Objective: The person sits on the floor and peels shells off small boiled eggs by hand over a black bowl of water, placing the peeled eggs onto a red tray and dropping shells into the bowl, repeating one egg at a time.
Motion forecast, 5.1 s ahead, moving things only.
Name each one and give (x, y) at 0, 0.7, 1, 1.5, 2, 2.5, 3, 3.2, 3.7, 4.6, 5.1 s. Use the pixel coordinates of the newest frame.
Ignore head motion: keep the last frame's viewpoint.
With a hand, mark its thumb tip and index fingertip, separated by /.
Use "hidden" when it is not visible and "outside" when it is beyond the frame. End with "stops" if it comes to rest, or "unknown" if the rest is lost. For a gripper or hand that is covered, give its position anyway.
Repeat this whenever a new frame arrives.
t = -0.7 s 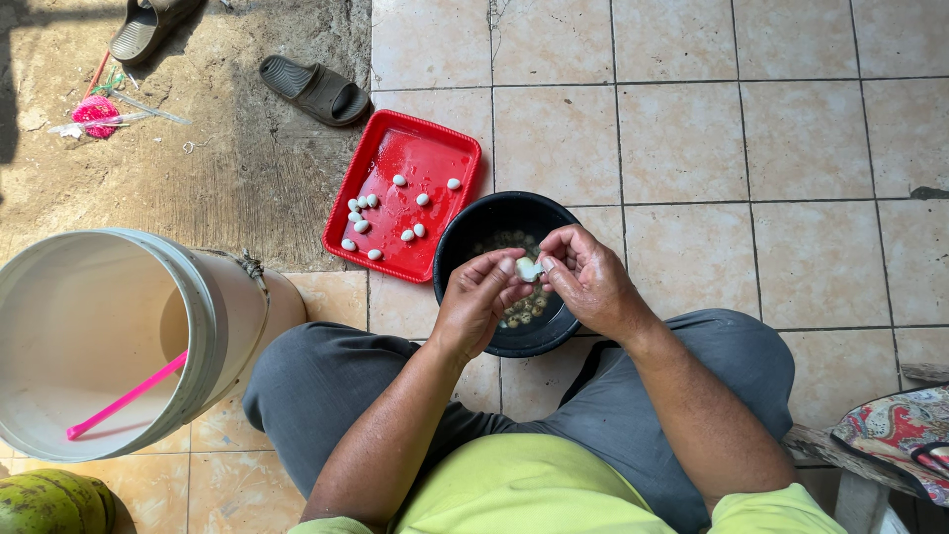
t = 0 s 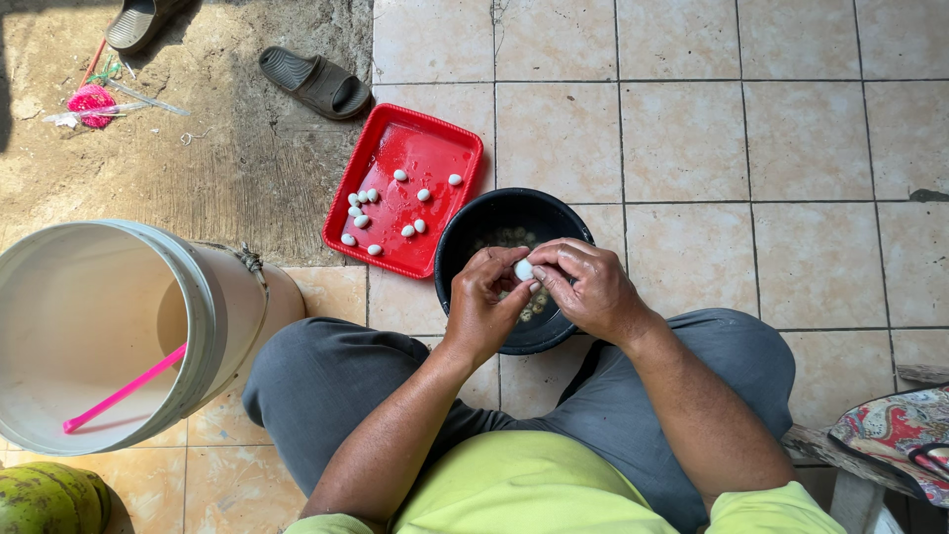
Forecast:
small white boiled egg: (523, 270) (528, 271) (518, 262) (522, 271) (517, 266) (527, 274) (459, 234) (406, 227) (359, 236) stops
left hand: (534, 283)/(529, 249) (532, 280)/(537, 254) (512, 266)/(516, 243) (527, 280)/(518, 260) (514, 269)/(519, 242) (526, 279)/(528, 264) (458, 229)/(465, 211) (388, 191)/(404, 191) (490, 214)/(486, 199) (490, 277)/(489, 265) (502, 264)/(495, 250)
right hand: (535, 269)/(533, 258) (552, 264)/(547, 255) (580, 239)/(559, 238) (539, 271)/(535, 260) (571, 246)/(556, 245) (541, 272)/(533, 257) (545, 255)/(532, 256) (533, 275)/(513, 260) (496, 254)/(488, 250) (478, 326)/(474, 324) (523, 308)/(515, 294)

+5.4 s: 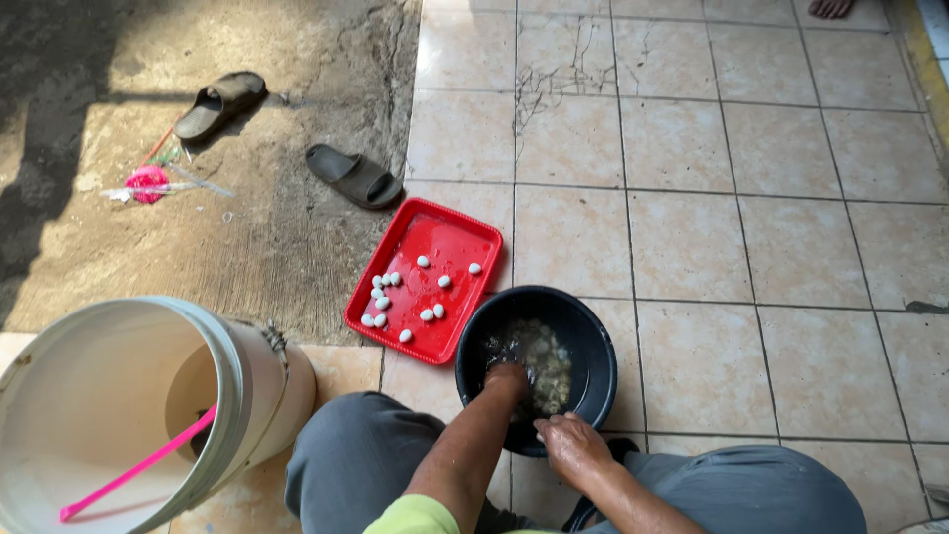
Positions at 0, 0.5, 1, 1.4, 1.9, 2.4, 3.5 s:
speckled quail egg: hidden hidden hidden hidden (540, 359) (555, 339) (558, 365)
left hand: (529, 381)/(525, 369) (545, 376)/(543, 359) (554, 403)/(550, 380) (546, 390)/(545, 375) (539, 363)/(537, 345) (553, 355)/(551, 338) (556, 379)/(555, 356)
right hand: (543, 435)/(534, 425) (544, 424)/(544, 410) (538, 451)/(528, 438) (521, 440)/(515, 429) (545, 359)/(539, 353) (568, 342)/(564, 335) (570, 363)/(571, 349)

